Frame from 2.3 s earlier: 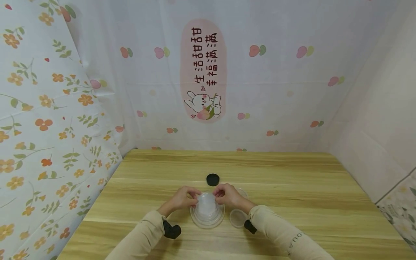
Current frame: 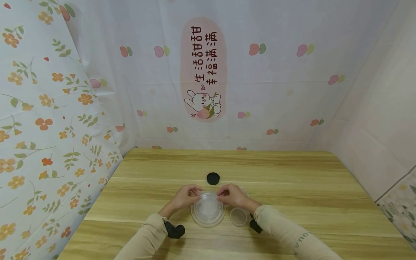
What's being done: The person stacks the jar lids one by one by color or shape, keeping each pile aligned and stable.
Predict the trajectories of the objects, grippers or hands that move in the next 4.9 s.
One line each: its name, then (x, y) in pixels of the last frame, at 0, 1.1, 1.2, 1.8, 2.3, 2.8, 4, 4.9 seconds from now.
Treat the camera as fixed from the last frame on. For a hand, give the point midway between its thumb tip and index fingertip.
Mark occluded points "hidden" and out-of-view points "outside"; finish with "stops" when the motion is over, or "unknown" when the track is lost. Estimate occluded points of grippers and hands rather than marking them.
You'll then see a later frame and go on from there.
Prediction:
left hand: (204, 195) (230, 192) (232, 192) (235, 188) (235, 191) (237, 191) (239, 190) (230, 185)
right hand: (220, 199) (242, 195) (244, 194) (253, 193) (249, 195) (251, 193) (253, 190) (245, 187)

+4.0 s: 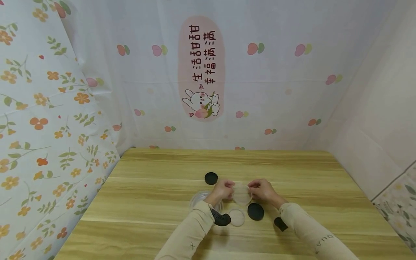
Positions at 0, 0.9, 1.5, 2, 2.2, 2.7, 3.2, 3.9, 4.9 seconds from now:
medium clear plastic lid: (241, 194) (233, 191) (223, 191) (214, 194) (209, 197) (205, 201) (206, 204) stops
left hand: (237, 189) (228, 185) (219, 185) (209, 188) (206, 191) (201, 195) (201, 198) (201, 198) (203, 192)
right hand: (251, 190) (243, 186) (233, 186) (224, 190) (220, 191) (215, 195) (215, 197) (215, 197) (227, 196)

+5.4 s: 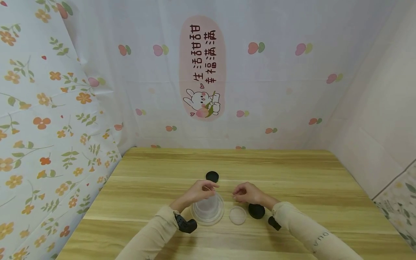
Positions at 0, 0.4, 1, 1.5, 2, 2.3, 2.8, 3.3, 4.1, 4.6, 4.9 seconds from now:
small clear plastic lid: (238, 215) (238, 215) (238, 215) (237, 214) (237, 211) (238, 207) (239, 201) (240, 197) (240, 194) (240, 193) (243, 192)
left hand: (219, 191) (233, 196) (239, 205) (235, 207) (234, 205) (234, 201) (235, 196) (237, 192) (237, 190) stops
right hand: (236, 198) (240, 200) (242, 203) (242, 205) (242, 204) (242, 201) (244, 196) (246, 193) (247, 189) stops

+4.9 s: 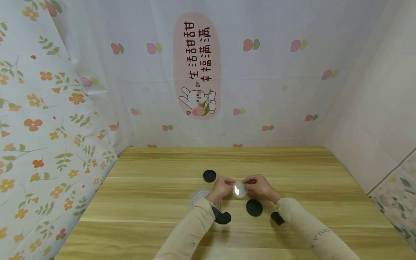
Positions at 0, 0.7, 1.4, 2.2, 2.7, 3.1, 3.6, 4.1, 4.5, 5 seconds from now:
small clear plastic lid: (240, 190) (232, 185) (215, 189) (205, 197) stops
left hand: (236, 187) (230, 181) (213, 185) (204, 193) (203, 196) (204, 196) (203, 196) (204, 194) (205, 191) (227, 183)
right hand: (246, 186) (240, 181) (223, 184) (212, 193) (212, 196) (212, 196) (212, 195) (213, 195) (222, 193) (239, 188)

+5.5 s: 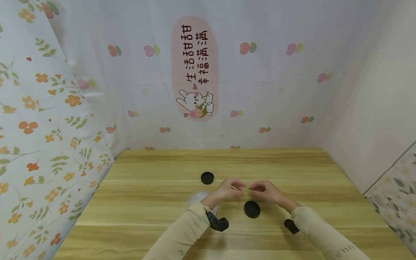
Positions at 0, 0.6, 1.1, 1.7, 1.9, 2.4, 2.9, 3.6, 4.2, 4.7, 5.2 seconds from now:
black jar lid: (252, 209) (252, 209) (252, 209) (251, 209) (249, 206) (240, 192) (223, 179) (209, 173) (207, 175) stops
left hand: (247, 191) (252, 205) (250, 206) (249, 206) (248, 204) (238, 189) (222, 176) (206, 170) (204, 173) stops
right hand: (253, 192) (258, 202) (257, 205) (256, 203) (255, 200) (246, 187) (231, 175) (216, 169) (215, 172) stops

